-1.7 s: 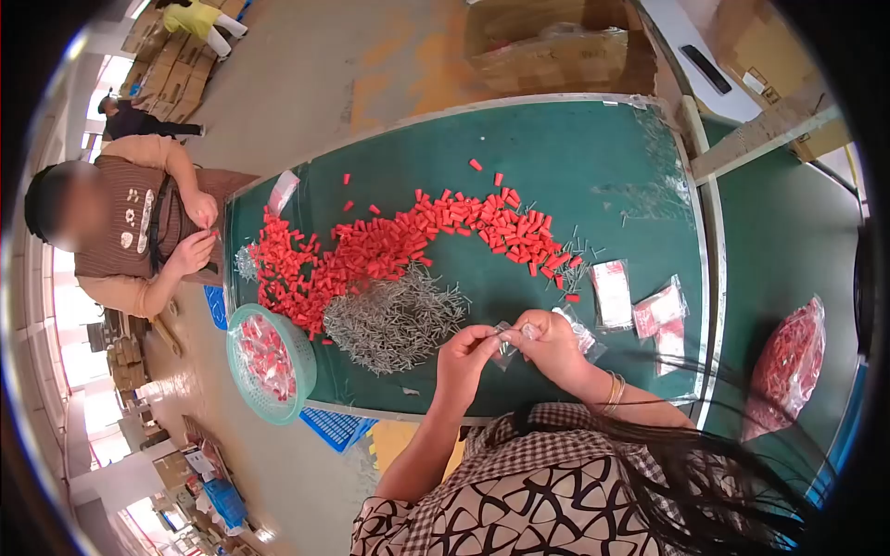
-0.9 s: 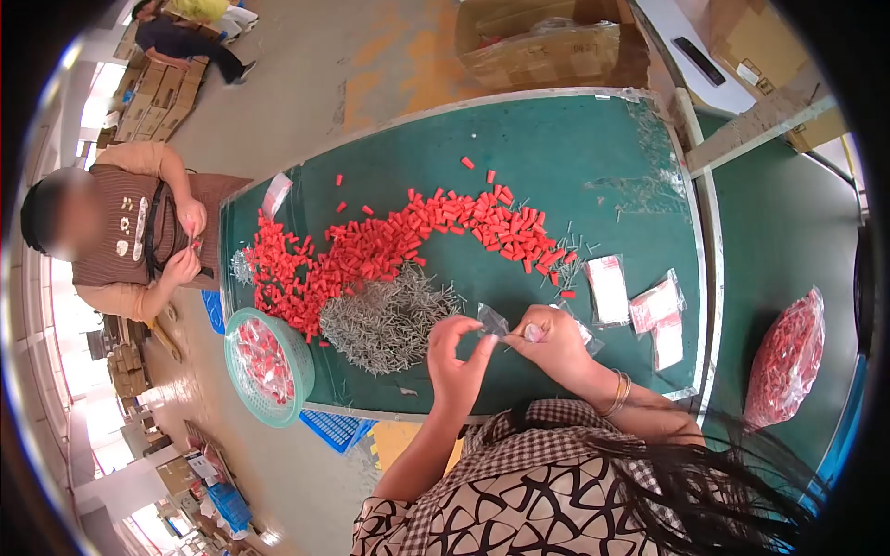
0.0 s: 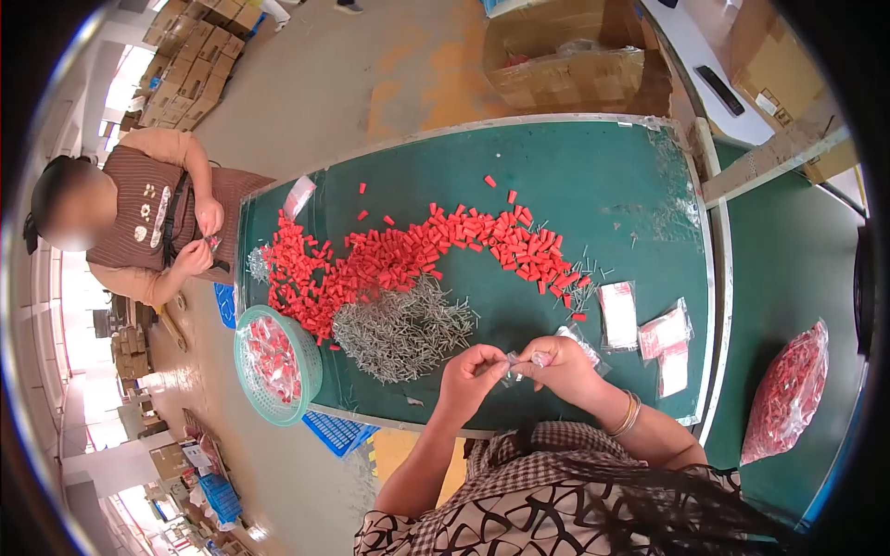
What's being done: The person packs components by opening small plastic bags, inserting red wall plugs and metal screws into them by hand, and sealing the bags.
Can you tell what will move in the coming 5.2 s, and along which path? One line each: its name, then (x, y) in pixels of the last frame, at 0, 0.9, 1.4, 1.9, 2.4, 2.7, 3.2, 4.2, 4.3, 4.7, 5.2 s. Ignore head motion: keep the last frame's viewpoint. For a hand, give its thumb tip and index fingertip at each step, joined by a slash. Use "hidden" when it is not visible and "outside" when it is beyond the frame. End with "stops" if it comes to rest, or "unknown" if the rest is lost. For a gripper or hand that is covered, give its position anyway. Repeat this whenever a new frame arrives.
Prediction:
small clear zip bag: (512, 366) (512, 351) (503, 347) (506, 337) (501, 363) (504, 363) (507, 364) (508, 358) (504, 357) stops
bundle of empty zip bags: (541, 359) (538, 373) (532, 354) (523, 358) (520, 367) (523, 368) (527, 366) (527, 359) (524, 358) (519, 359) (516, 358)
pinch of metal screws: hidden hidden hidden hidden hidden hidden hidden (437, 342) (442, 343) (453, 347) (492, 357)
left hand: (504, 364)/(503, 361) (504, 365)/(503, 365) (494, 363)/(488, 365) (491, 349)/(486, 328) (489, 358)/(481, 320) (491, 361)/(484, 324) (494, 364)/(485, 331) (428, 330)/(432, 328) (433, 336)/(436, 333) (444, 346)/(447, 341) (485, 362)/(487, 355)
right hand: (513, 369)/(524, 370) (517, 374)/(525, 373) (518, 353)/(523, 353) (517, 351)/(522, 348) (507, 382)/(495, 340) (505, 386)/(498, 344) (503, 386)/(499, 350) (506, 381)/(503, 346) (503, 381)/(499, 346) (497, 381)/(492, 346) (491, 380)/(486, 343)

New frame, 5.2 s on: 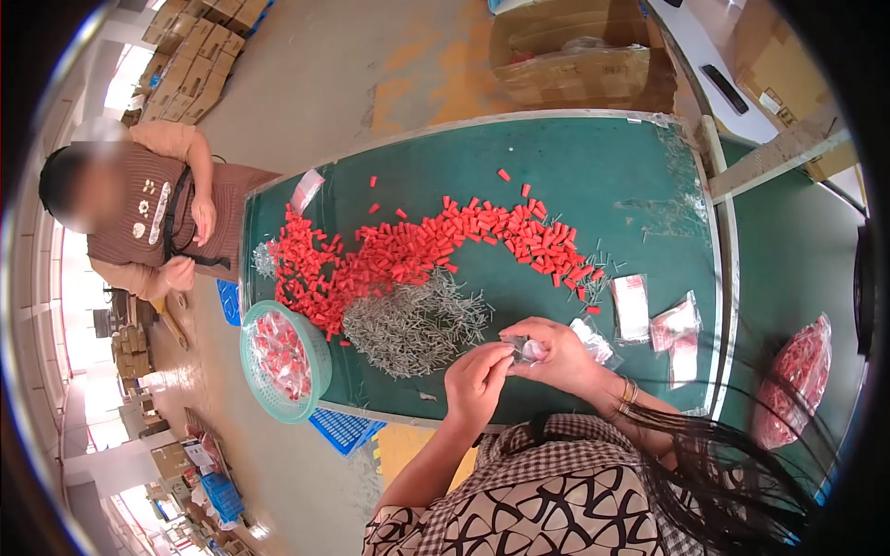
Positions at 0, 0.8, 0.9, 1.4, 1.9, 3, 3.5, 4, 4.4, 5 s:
small clear zip bag: (519, 350) (523, 348) (525, 347) (527, 339) (528, 334) (523, 349) (518, 339) stops
bundle of empty zip bags: (535, 350) (544, 350) (547, 349) (546, 340) (547, 336) (546, 346) (554, 338) stops
pinch of red wall plugs: hidden hidden hidden (406, 267) (420, 266) (519, 350) (513, 339) hidden hidden hidden
left hand: (506, 354)/(508, 347) (419, 287)/(409, 274) (416, 270)/(402, 253) (408, 267)/(404, 260) (419, 267)/(414, 260) (513, 349)/(520, 337) (513, 344)/(511, 335) (511, 345)/(510, 339) (506, 347)/(504, 340) (507, 345)/(502, 344)
right hand: (510, 372)/(506, 335) (521, 375)/(515, 337) (524, 374)/(518, 336) (525, 362)/(520, 327) (525, 357)/(523, 320) (522, 375)/(510, 339) (532, 338)/(530, 332) (531, 340)/(528, 338) (527, 342)/(525, 339) (524, 344)/(527, 342)

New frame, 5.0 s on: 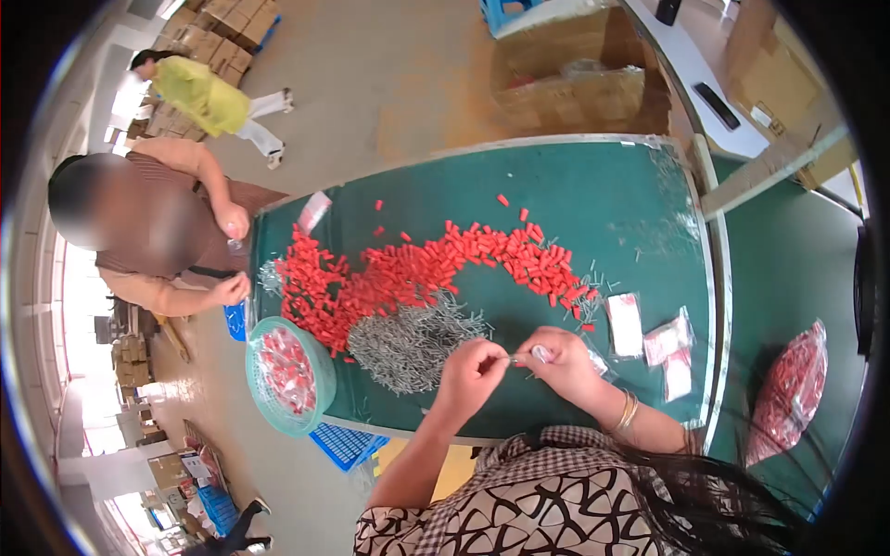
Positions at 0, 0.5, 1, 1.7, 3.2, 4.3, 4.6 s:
small clear zip bag: (513, 360) (514, 342) (459, 357) hidden hidden hidden hidden
bundle of empty zip bags: (542, 353) (548, 347) (554, 337) (539, 341) (545, 340) (541, 351) (541, 348)
pinch of red wall plugs: hidden (510, 339) (461, 357) hidden hidden hidden hidden
left hand: (505, 361)/(499, 359) (508, 354)/(506, 349) (440, 356)/(439, 353) (527, 362)/(522, 351) (505, 357)/(496, 324) (510, 357)/(512, 351) (510, 355)/(510, 348)
right hand: (520, 359)/(523, 357) (525, 349)/(526, 348) (529, 344)/(526, 345) (524, 346)/(507, 332) (521, 356)/(513, 344) (519, 356)/(529, 362) (518, 352)/(527, 362)

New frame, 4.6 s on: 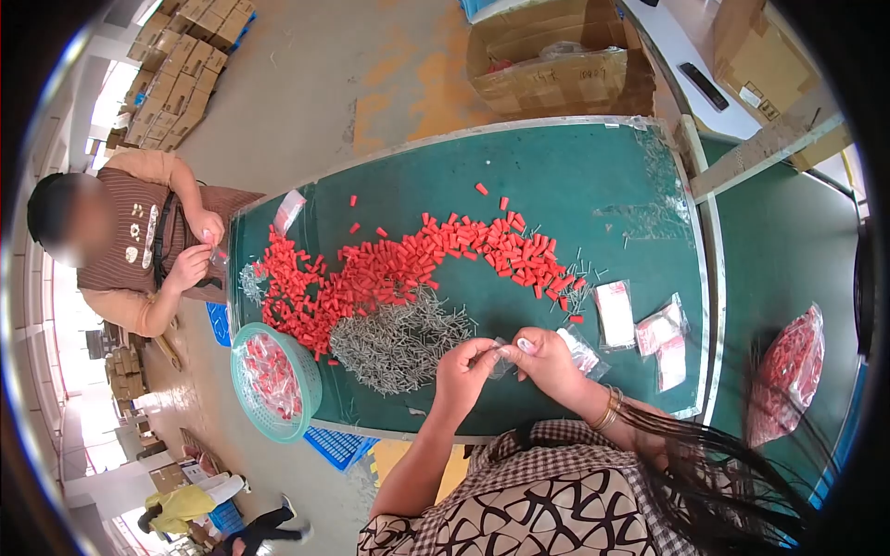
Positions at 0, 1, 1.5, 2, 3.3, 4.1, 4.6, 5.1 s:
small clear zip bag: (499, 360) (499, 338) (509, 334) (508, 365) (519, 353) (511, 353) (514, 359) (545, 354)
bundle of empty zip bags: (527, 345) (530, 354) (521, 365) (523, 369) (538, 356) (529, 354) (536, 361) (564, 315)
pinch of red wall plugs: hidden hidden hidden hidden (399, 298) (496, 357) (518, 356) (546, 352)
left hand: (495, 353)/(495, 345) (499, 356)/(494, 355) (494, 345)/(490, 339) (500, 362)/(488, 313) (405, 296)/(399, 288) (494, 361)/(499, 345) (490, 372)/(496, 348) (485, 361)/(484, 338)
right hand: (503, 350)/(514, 359) (510, 359)/(518, 361) (517, 361)/(522, 358) (513, 383)/(499, 341) (517, 379)/(515, 341) (506, 375)/(502, 336) (511, 385)/(501, 344) (573, 333)/(541, 303)

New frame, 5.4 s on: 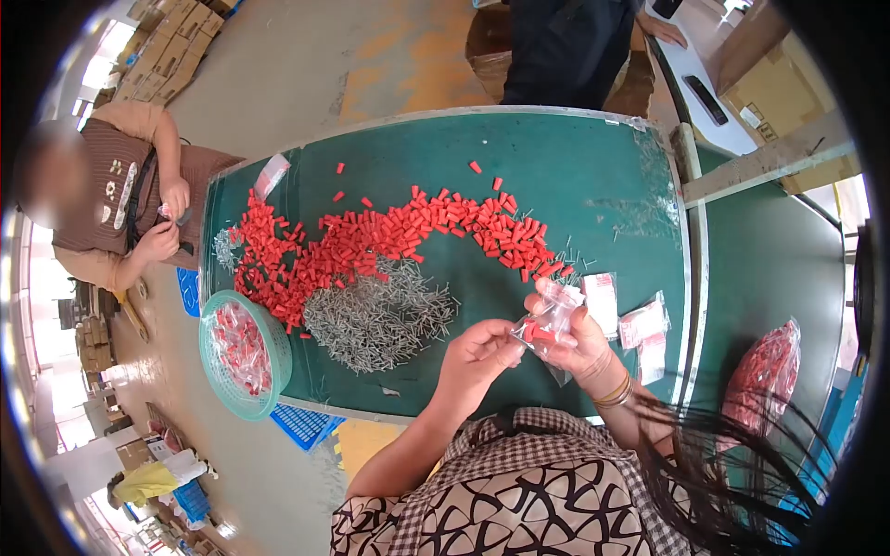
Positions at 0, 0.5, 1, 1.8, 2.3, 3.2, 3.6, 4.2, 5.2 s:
small clear zip bag: (538, 332) (533, 332) (527, 333) (497, 331) (493, 336) (498, 336) (491, 334) (349, 374) hidden
bundle of empty zip bags: (559, 297) (551, 298) (554, 308) (522, 334) (524, 334) (526, 337) (531, 331) (514, 329) (523, 323)
pinch of red wall plugs: (538, 334) (532, 332) (523, 335) (501, 334) hidden hidden (491, 334) hidden hidden
pinch of metal screws: hidden hidden (445, 314) (485, 328) hidden hidden hidden hidden hidden
left hand: (515, 347)/(518, 330) (512, 350)/(515, 337) (447, 327)/(446, 314) (485, 348)/(483, 319) (483, 340)/(484, 327) (491, 339)/(488, 332) (477, 343)/(473, 339) (337, 358)/(334, 349) (457, 333)/(463, 334)
right hand: (585, 307)/(533, 283) (571, 311)/(525, 284) (557, 329)/(521, 291) (495, 358)/(485, 307) (498, 338)/(500, 328) (506, 338)/(508, 332) (508, 333)/(507, 332) (491, 336)/(482, 331) (514, 317)/(508, 328)

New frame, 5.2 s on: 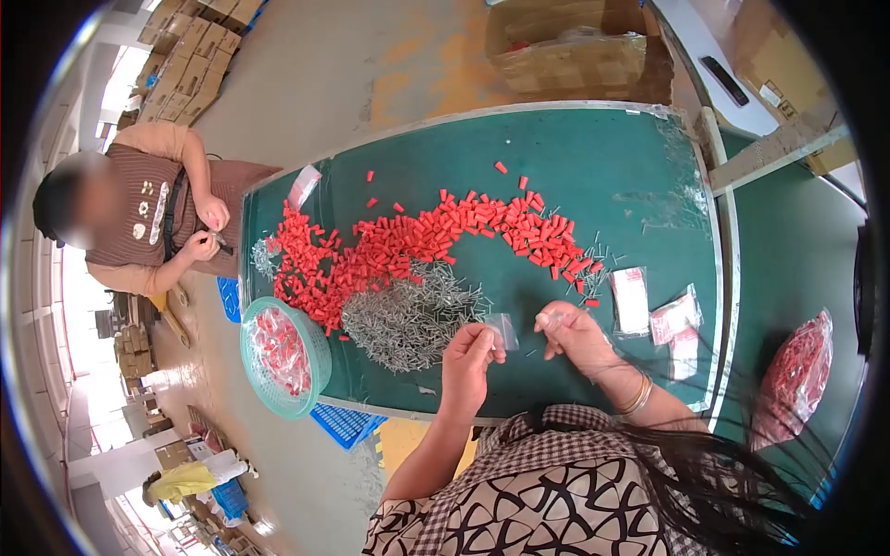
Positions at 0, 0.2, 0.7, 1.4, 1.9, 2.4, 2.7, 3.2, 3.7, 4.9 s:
small clear zip bag: (501, 332) (505, 332) (515, 333) (519, 344) (514, 341) (516, 316) (507, 323) (528, 308) (523, 309) (537, 341)
bundle of empty zip bags: (551, 321) (555, 325) (548, 330) (552, 330) (553, 329) (549, 336) (550, 336) (553, 333) (547, 341) (556, 345)
left hand: (486, 332)/(492, 333) (490, 332)/(496, 331) (502, 329)/(503, 314) (512, 334)/(513, 328) (507, 331)/(508, 324) (521, 337)/(514, 333) (513, 337)/(509, 337) (517, 327)/(513, 324) (513, 319)/(501, 290) (451, 310)/(451, 305)
right hand: (542, 315)/(537, 326) (529, 328)/(528, 330) (527, 328)/(528, 325) (524, 334)/(539, 341) (532, 334)/(529, 340) (531, 341)/(543, 338) (528, 344)/(535, 345) (538, 328)/(546, 326) (531, 342)/(532, 315) (534, 365)/(531, 328)

